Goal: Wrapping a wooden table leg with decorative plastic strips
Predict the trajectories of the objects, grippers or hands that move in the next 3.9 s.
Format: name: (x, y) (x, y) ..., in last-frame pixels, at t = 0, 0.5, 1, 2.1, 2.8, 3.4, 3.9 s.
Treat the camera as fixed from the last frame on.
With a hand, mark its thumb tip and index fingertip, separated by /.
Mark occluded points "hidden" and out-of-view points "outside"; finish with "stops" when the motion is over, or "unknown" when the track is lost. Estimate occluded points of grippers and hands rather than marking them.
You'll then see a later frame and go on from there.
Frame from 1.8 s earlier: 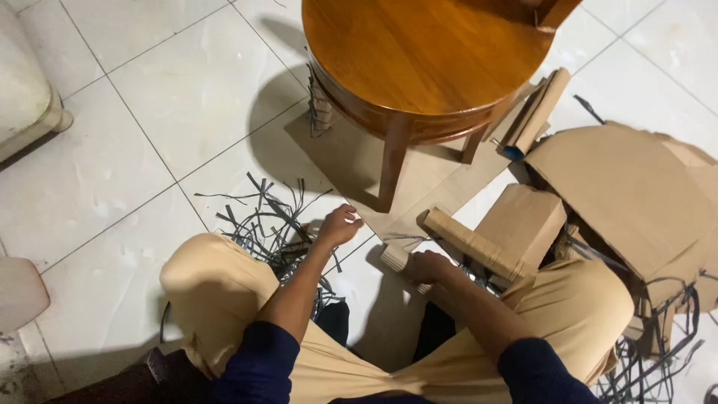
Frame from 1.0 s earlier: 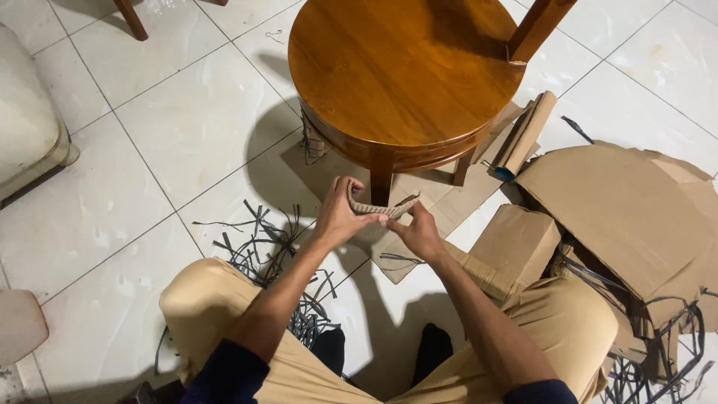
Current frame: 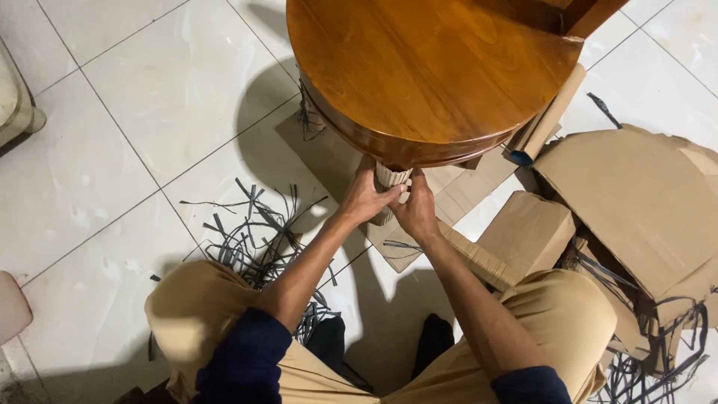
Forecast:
dark plastic strip: hidden hidden hidden (286, 238) (276, 180) (419, 201) (434, 167)
left hand: (401, 193)/(387, 161) (385, 195)/(372, 173) (387, 194)/(386, 177) (288, 237)/(282, 241) (280, 198)/(283, 198) (374, 212)/(367, 186) (389, 184)/(372, 153)
right hand: (389, 191)/(408, 169) (393, 196)/(402, 167) (369, 183)/(385, 161) (377, 183)/(395, 163) (413, 183)/(438, 180) (462, 204)/(449, 210) (447, 168)/(440, 173)

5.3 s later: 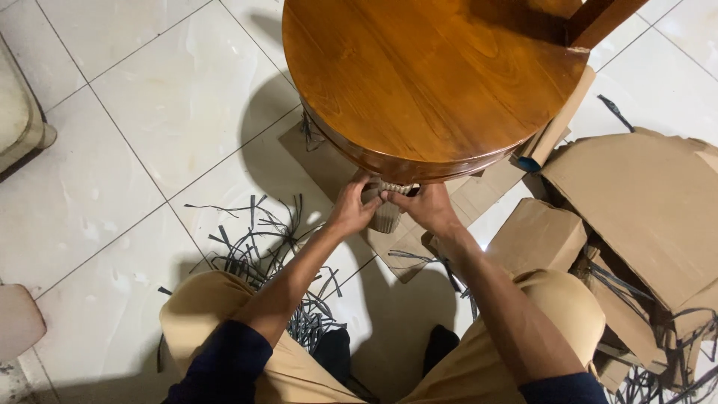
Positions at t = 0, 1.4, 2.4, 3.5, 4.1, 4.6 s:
dark plastic strip: (384, 191) (417, 189) (376, 215) (371, 200) (386, 210) (393, 200)
left hand: (375, 199)/(372, 179) (369, 198)/(366, 201) (378, 220)/(377, 227) (380, 215)/(385, 185) (373, 217)/(381, 213) (379, 200)/(386, 187)
right hand: (390, 198)/(400, 180) (423, 208)/(422, 191) (383, 215)/(373, 209) (391, 208)/(399, 220) (403, 199)/(400, 207) (399, 208)/(399, 206)

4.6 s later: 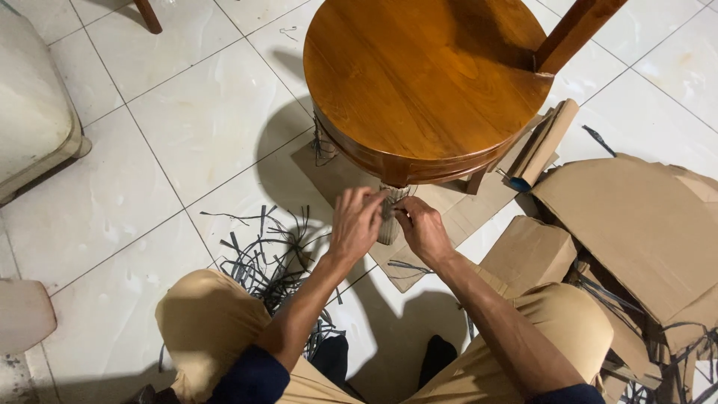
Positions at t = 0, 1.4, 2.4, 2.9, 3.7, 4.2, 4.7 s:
left hand: (378, 209)/(384, 197) (365, 195)/(367, 198) (351, 194)/(353, 196) (389, 206)/(378, 199) (389, 200)/(385, 204) stops
right hand: (394, 214)/(395, 212) (407, 204)/(407, 211) (416, 202)/(416, 208) (413, 197)/(413, 204) (402, 229)/(390, 228) (439, 225)/(432, 217) (549, 222)/(554, 227)

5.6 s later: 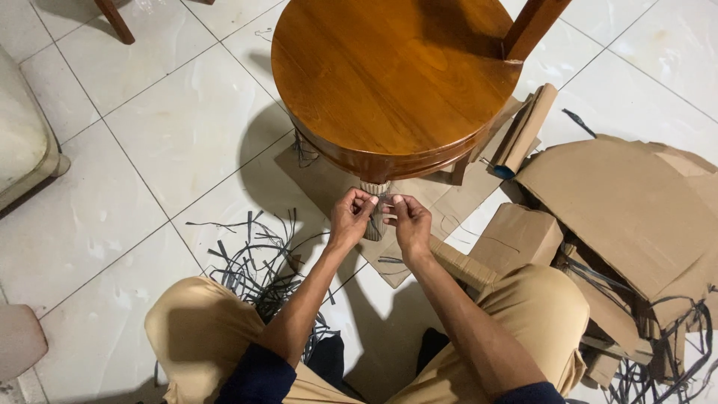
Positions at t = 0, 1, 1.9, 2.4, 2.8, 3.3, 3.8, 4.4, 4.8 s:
right hand: (399, 197)/(390, 196) (410, 187)/(402, 194) (391, 205)/(392, 188) (389, 209)/(390, 208) (390, 201)/(387, 200) (380, 201)/(381, 200) (378, 208)/(377, 198) (388, 197)/(382, 197) (388, 197)/(383, 195)

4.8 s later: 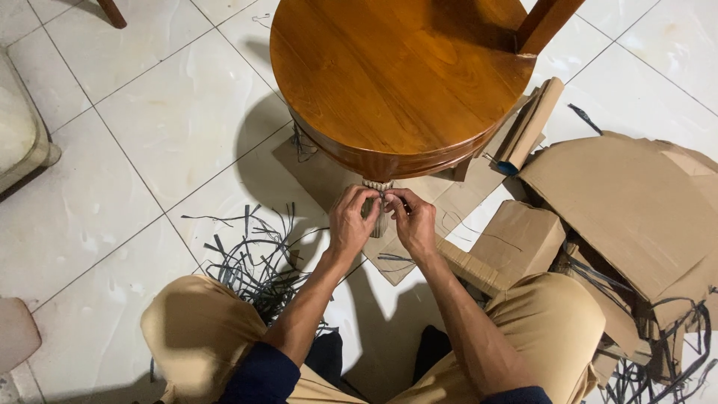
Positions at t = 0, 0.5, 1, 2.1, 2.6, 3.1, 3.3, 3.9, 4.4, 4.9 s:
dark plastic strip: hidden hidden hidden hidden hidden (294, 234) (297, 239) (352, 235) (390, 220) (396, 190)
left hand: (378, 202)/(377, 198) (370, 203)/(367, 201) (371, 203)/(365, 195) (387, 200)/(386, 202) (383, 212)/(382, 213) (313, 262)/(307, 253) (312, 264)/(308, 252) (340, 220)/(344, 217) (366, 216)/(352, 200) (383, 210)/(365, 184)
right hand: (390, 195)/(385, 193) (397, 191)/(391, 195) (401, 190)/(396, 194) (397, 208)/(393, 220) (410, 203)/(410, 207) (356, 267)/(355, 262) (357, 267)/(357, 259) (360, 240)/(363, 233) (421, 220)/(412, 222) (404, 190)/(399, 187)

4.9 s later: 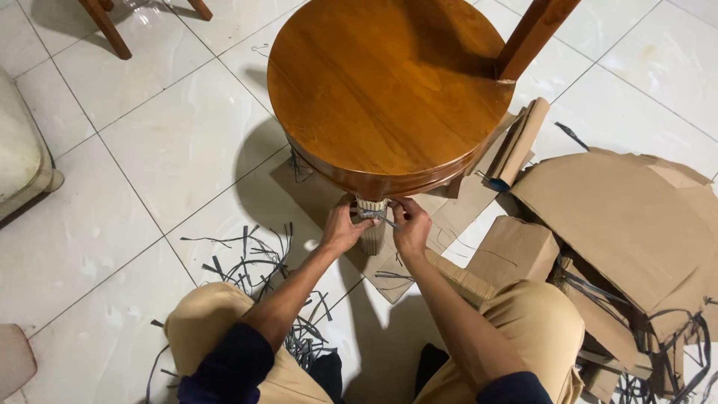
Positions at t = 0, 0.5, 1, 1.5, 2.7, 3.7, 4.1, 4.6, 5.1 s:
dark plastic strip: (388, 204) (389, 209) (360, 204) (352, 203) (371, 236) (381, 237) stops
left hand: (377, 224)/(359, 199) (380, 224)/(363, 200) (356, 213)/(358, 221) (334, 199)/(339, 206) (359, 245)/(364, 242) (379, 241)/(385, 236) (369, 239)/(370, 229) (376, 241)/(370, 239) (377, 233)/(371, 242)
right hand: (396, 204)/(391, 201) (397, 206)/(387, 205) (396, 207)/(387, 215) (401, 210)/(394, 208) (385, 231)/(379, 226) (382, 235)/(371, 229) (379, 239)/(374, 237) (385, 241)/(381, 240) (383, 241)/(383, 244)

